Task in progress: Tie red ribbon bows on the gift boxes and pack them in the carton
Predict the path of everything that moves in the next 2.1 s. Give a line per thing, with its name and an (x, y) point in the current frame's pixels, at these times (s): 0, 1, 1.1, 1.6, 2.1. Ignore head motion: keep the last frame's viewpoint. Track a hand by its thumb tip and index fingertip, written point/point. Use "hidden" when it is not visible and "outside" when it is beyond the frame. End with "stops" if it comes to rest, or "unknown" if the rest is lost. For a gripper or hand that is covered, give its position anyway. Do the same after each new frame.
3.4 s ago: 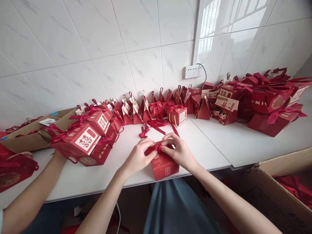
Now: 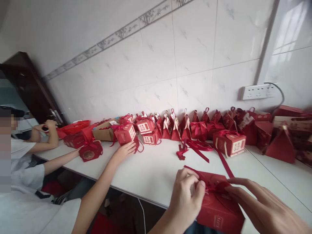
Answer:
red gift box with ribbon bow: (217, 201) (215, 195) (215, 193) (213, 198) (215, 197)

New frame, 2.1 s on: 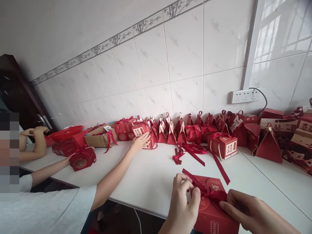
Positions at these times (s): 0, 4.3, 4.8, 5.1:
red gift box with bow and rope handles: (125, 129) (125, 129) (136, 133) (144, 135)
red hexagonal gift box with gold emblem: hidden (137, 139) (144, 143) (150, 148)
left hand: (194, 186)/(194, 195) (130, 141)/(131, 137) (133, 148)/(138, 143) (144, 149)/(148, 147)

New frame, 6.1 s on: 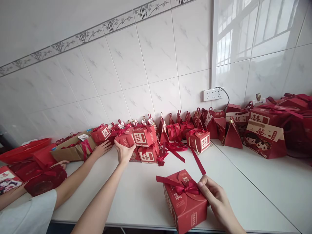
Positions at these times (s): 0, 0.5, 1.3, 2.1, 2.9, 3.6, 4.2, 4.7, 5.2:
red gift box with ribbon bow: (186, 201) (185, 201) (185, 197) (183, 198) (186, 201) (185, 200) (187, 197) (191, 185) (190, 185)
red gift box with bow and rope handles: (125, 140) (130, 140) stops
left hand: (135, 144)/(114, 139) (140, 145)/(120, 137) (149, 184)/(148, 182) (172, 182)/(169, 194) (172, 186)/(165, 202) (167, 188)/(167, 201) (159, 183)/(165, 179) (152, 192)/(156, 193) (175, 171)/(172, 180)
right hand: (199, 181)/(203, 193) (199, 180)/(204, 194) (194, 184)/(204, 197) (191, 191)/(203, 203) (193, 185)/(215, 206) (197, 186)/(210, 199) (194, 211)/(209, 183) (209, 195)/(213, 173) (207, 180)/(213, 197)

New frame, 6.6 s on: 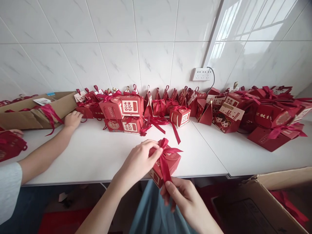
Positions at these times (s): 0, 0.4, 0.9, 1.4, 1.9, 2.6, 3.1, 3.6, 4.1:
left hand: (160, 149)/(162, 151) (160, 153)/(159, 155) (161, 153)/(159, 156) (161, 154)/(160, 156) (150, 147)/(147, 151) (150, 151)/(147, 156) (147, 152)/(144, 155) (145, 151)/(144, 160) (155, 154)/(153, 156)
right hand: (165, 179)/(162, 198) (165, 181)/(168, 203) (183, 151)/(181, 168) (180, 152)/(186, 166) (186, 138)/(185, 145) (167, 143)/(169, 145) (171, 145)/(174, 147) (186, 159)/(176, 141) (170, 175)/(179, 139)

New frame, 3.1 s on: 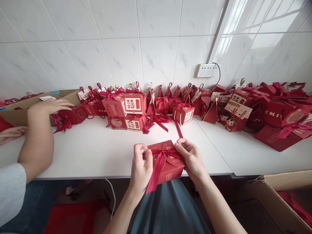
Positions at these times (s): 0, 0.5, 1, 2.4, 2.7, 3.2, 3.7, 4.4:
red gift box with ribbon bow: (166, 162) (166, 163) (170, 159) (186, 170) (197, 172) (198, 171) outside hidden
left hand: (150, 150)/(147, 152) (148, 149)/(147, 157) (158, 152)/(156, 154) (182, 184)/(194, 185) (197, 199)/(214, 198) (150, 147)/(153, 145) (194, 158)/(194, 155) (280, 227)/outside
right hand: (175, 143)/(178, 145) (190, 158)/(180, 139) (172, 173)/(182, 137) (183, 183)/(202, 144) (191, 179)/(217, 149) (192, 183)/(216, 146) (258, 190)/(310, 158) (262, 219)/outside

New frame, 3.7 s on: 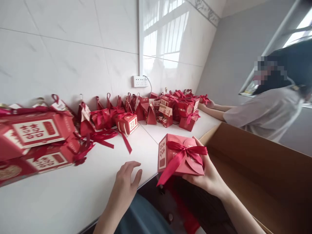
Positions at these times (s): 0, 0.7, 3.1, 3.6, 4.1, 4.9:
red gift box with ribbon bow: (181, 157) hidden (218, 174) (215, 179) hidden hidden
red gift box with bow and rope handles: (7, 140) (7, 140) (7, 140) (7, 140) (7, 140) (16, 135)
left hand: (140, 170)/(141, 166) (189, 201)/(200, 206) unknown
right hand: (182, 173)/(196, 136) (187, 197)/(207, 148) (219, 200)/(219, 181) unknown

